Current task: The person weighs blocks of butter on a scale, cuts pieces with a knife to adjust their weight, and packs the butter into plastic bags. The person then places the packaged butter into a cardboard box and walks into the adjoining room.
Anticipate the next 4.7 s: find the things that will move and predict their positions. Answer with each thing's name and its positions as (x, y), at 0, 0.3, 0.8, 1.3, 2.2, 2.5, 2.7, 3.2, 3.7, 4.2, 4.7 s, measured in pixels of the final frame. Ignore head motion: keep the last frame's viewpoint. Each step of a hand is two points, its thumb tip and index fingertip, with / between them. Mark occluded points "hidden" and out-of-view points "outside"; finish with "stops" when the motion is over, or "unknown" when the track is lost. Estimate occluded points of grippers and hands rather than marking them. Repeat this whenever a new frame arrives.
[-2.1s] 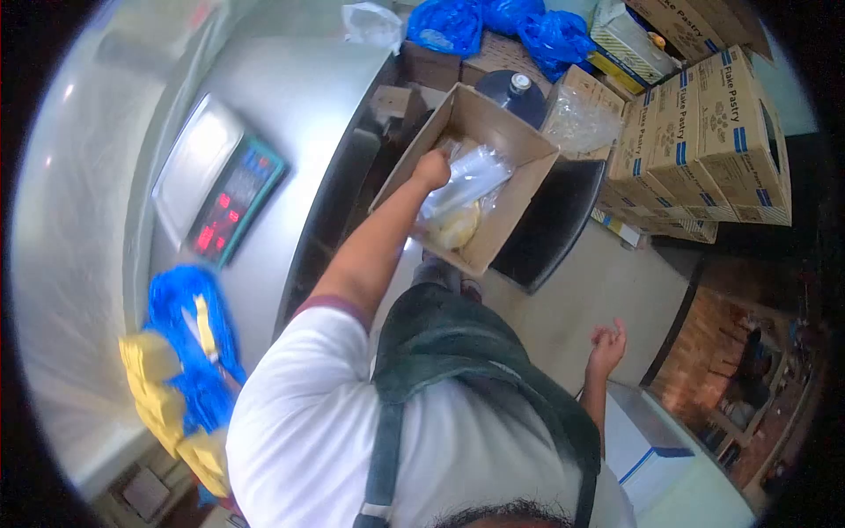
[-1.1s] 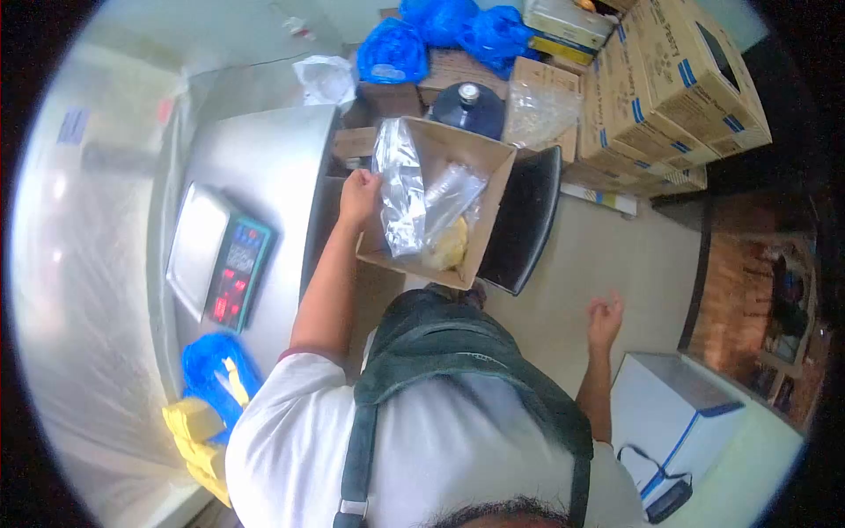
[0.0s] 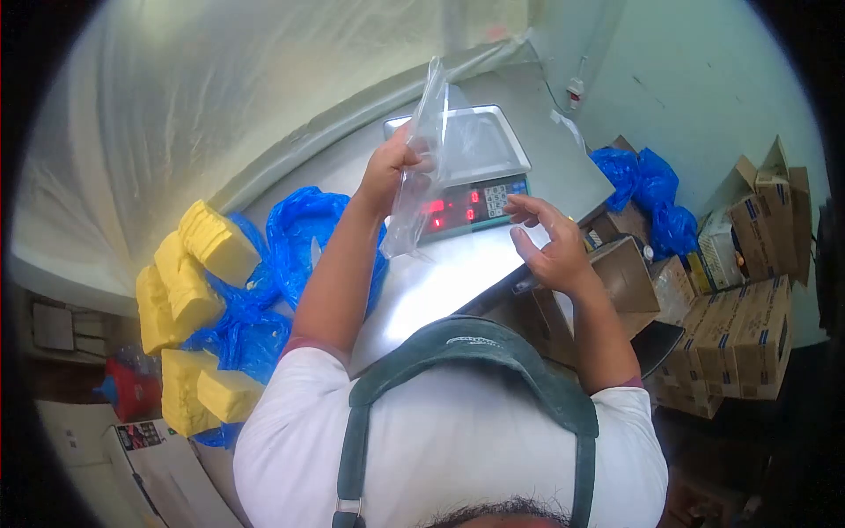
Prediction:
clear plastic bag: (422, 156) (420, 126) (437, 138) (454, 184) (512, 150) (479, 145) (464, 146) (472, 142) (414, 136) stops
left hand: (417, 143)/(430, 125) (399, 110)/(420, 111) (433, 111)/(446, 120) (463, 134)/(454, 133) (460, 161)/(485, 127) (470, 176)/(504, 137) (462, 164)/(491, 120) (460, 149)/(471, 108) (429, 216)/(429, 195) (225, 501)/(217, 473) outside
right hand: (518, 227)/(515, 193) (502, 172)/(491, 142) (477, 118)/(455, 108) (462, 173)/(462, 151) (460, 154)/(450, 136) (442, 164)/(441, 145) (444, 156)/(444, 121) (440, 146)/(442, 111) (466, 198)/(455, 185) (240, 395)/(198, 359) (236, 415)/(186, 388)

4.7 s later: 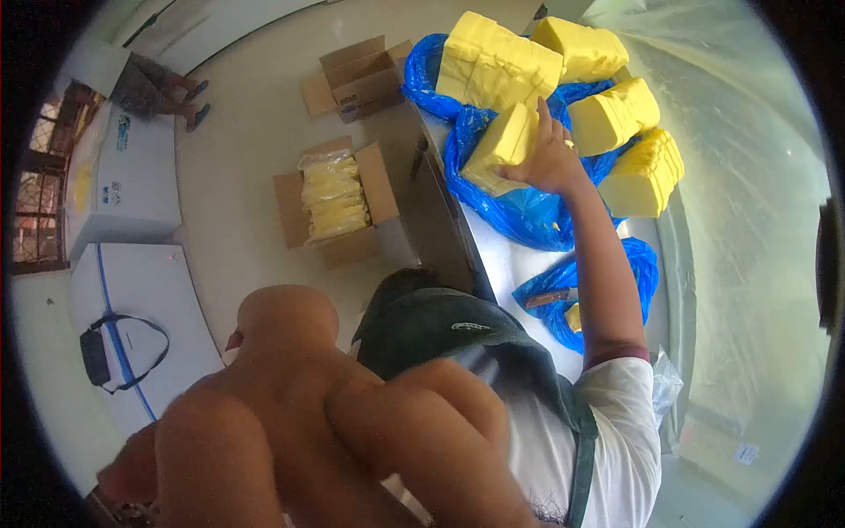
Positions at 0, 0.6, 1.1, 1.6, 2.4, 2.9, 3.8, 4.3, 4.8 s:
clear plastic bag: (665, 383) (665, 383) (665, 383) (665, 383) (665, 383) (652, 402) (660, 432) (674, 424) (653, 437)
yellow butter slab: (515, 152) (520, 156) (533, 172) (542, 189) (621, 429) (589, 470) (650, 417) (668, 410) (673, 420)
left hand: (156, 527)/outside outside outside unknown
right hand: (499, 170)/(543, 100) (507, 166)/(552, 101) (528, 178)/(574, 128) (560, 191)/(553, 181) (626, 466)/(636, 452) (594, 500)/(599, 489) (650, 443)/(651, 436) (647, 430)/(658, 434) (655, 435)/(664, 431)

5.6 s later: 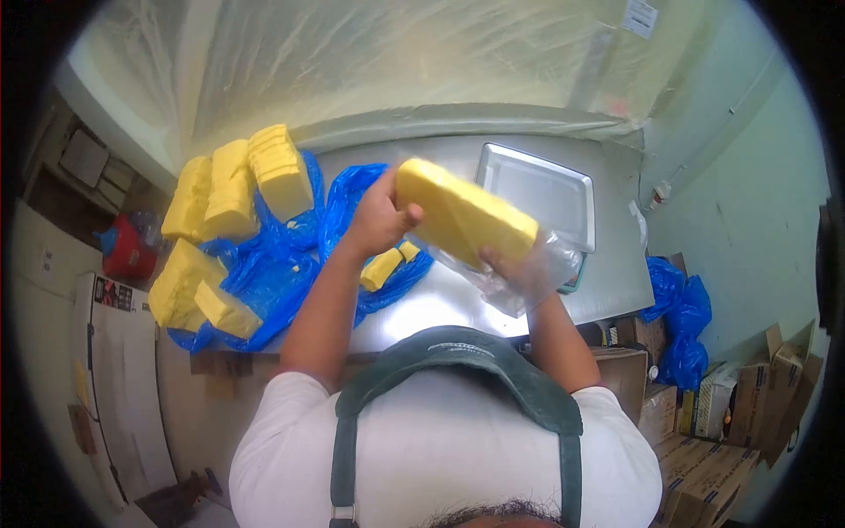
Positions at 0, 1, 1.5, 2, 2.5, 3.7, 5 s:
clear plastic bag: (491, 242) (500, 268) (470, 263) (478, 242) (492, 234) (506, 244) (512, 209)
yellow butter slab: (466, 215) (502, 243) (481, 235) (498, 214) (507, 207) (528, 215) (498, 194)
left hand: (433, 207)/(415, 179) (435, 265)/(439, 244) (417, 208)/(431, 204) (421, 212)/(440, 216) (425, 212)/(443, 219) (419, 226)/(433, 249) (533, 274)/(544, 267)
right hand: (479, 245)/(505, 215) (520, 212)/(462, 222) (480, 248)/(454, 233) (515, 224)/(463, 222) (513, 224)/(475, 214) (525, 224)/(497, 226) (514, 190)/(491, 184)

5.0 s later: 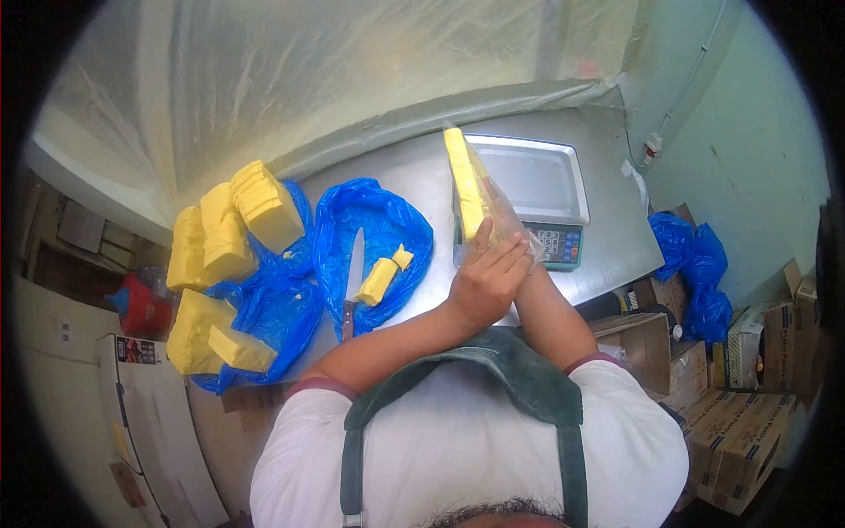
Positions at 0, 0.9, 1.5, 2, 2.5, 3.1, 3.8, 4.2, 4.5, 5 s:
clear plastic bag: (486, 201) (513, 189) (501, 193) (495, 187) stops
yellow butter slab: (470, 187) (524, 175) stops
yellow butter slab: (238, 354) (238, 354) (238, 354) (238, 354) (236, 356) (236, 355) (233, 336) (243, 342) (255, 334) (310, 254)
yellow butter slab: (247, 343) (247, 343) (247, 343) (247, 343) (245, 342) (251, 343) (271, 316) stops
left hand: (519, 264)/(529, 254) (472, 194)/(471, 180) (491, 256)/(514, 227) (322, 387)/(322, 377) (289, 434)/(289, 426) (280, 425)/(279, 417) (270, 422)/(274, 414) (246, 378)/(254, 370) (247, 372)/(258, 373) (239, 371)/(231, 374)
right hand: (487, 179)/(463, 178) (496, 182)/(495, 154) (501, 249)/(501, 234) (278, 349)/(243, 300) (238, 363)/(195, 340) (236, 364)/(194, 336) (227, 340)/(201, 319) (219, 351)/(229, 337) (243, 340)/(246, 331) (310, 244)/(315, 202)

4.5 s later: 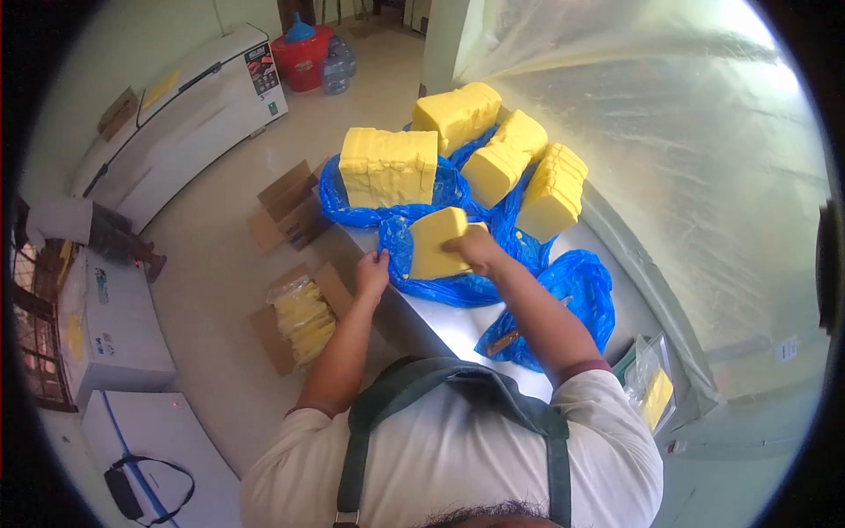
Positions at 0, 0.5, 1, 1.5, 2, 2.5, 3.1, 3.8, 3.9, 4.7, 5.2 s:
clear plastic bag: (648, 385) (648, 385) (648, 385) (652, 405) (655, 410) (652, 389) (638, 414) (634, 404) (635, 405) (635, 403) (645, 401)
yellow butter slab: (656, 399) (656, 399) (656, 399) (656, 399) (656, 399) (656, 399) (656, 399) (664, 415) (665, 415) (659, 417) (660, 410)
yellow butter slab: (438, 243) (591, 300) (647, 480) (613, 468) (644, 395) (637, 372) (642, 403) (645, 391) (645, 390) (644, 384) (649, 375)
left hand: (385, 247)/(386, 257) (399, 248)/(385, 236) (616, 422)/(627, 421) (644, 402)/(663, 398) (635, 430)/(659, 432) (660, 437)/(666, 420) (679, 407)/(672, 399) (672, 392)/(660, 382) (674, 393)/(663, 384) (671, 392)/(671, 381) (641, 417)/(649, 397)
right hand: (444, 243)/(447, 238) (624, 320)/(638, 295) (661, 498)/(665, 480) (634, 482)/(632, 465) (652, 428)/(653, 419) (650, 408)/(647, 395) (657, 414)/(657, 410) (657, 398)/(666, 394) (655, 398)/(667, 391) (646, 394)/(659, 389) (626, 397)/(659, 385)

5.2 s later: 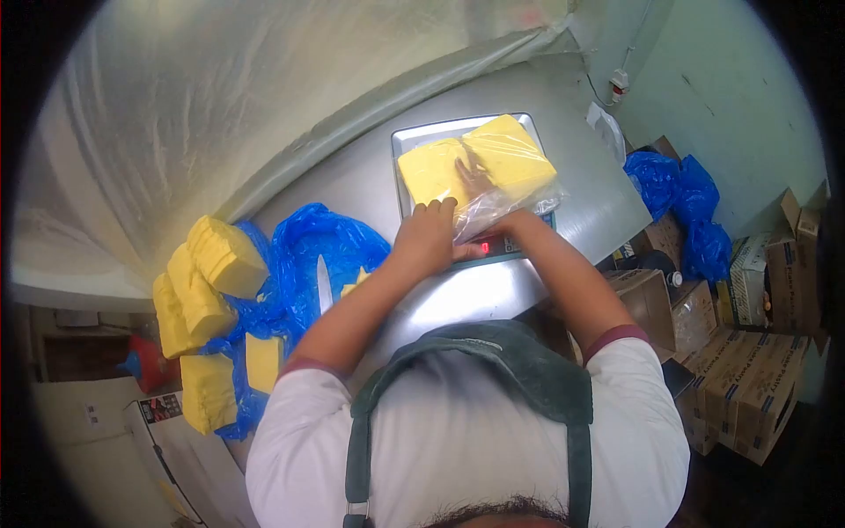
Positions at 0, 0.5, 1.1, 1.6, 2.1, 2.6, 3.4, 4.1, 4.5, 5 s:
clear plastic bag: (481, 178) (480, 178) (473, 186) (466, 188) stops
small butter offcut: (349, 290) (349, 290) (349, 290) (349, 290) (351, 306) (356, 259) (335, 268) (342, 268) (350, 249) (338, 259)
left hand: (472, 225)/(453, 199) (467, 231)/(466, 212) (435, 183)/(436, 174) (331, 403)/(335, 397) (311, 421)/(315, 415) (307, 384)/(311, 377) stops
right hand: (451, 221)/(458, 157) (450, 196)/(449, 158) (505, 247)/(498, 234) (363, 317)/(353, 310) (340, 339)/(323, 317) (319, 254)/(319, 240) (298, 282)/(306, 273) (312, 297)/(312, 279) (311, 261)/(317, 253) (310, 268)/(312, 258)

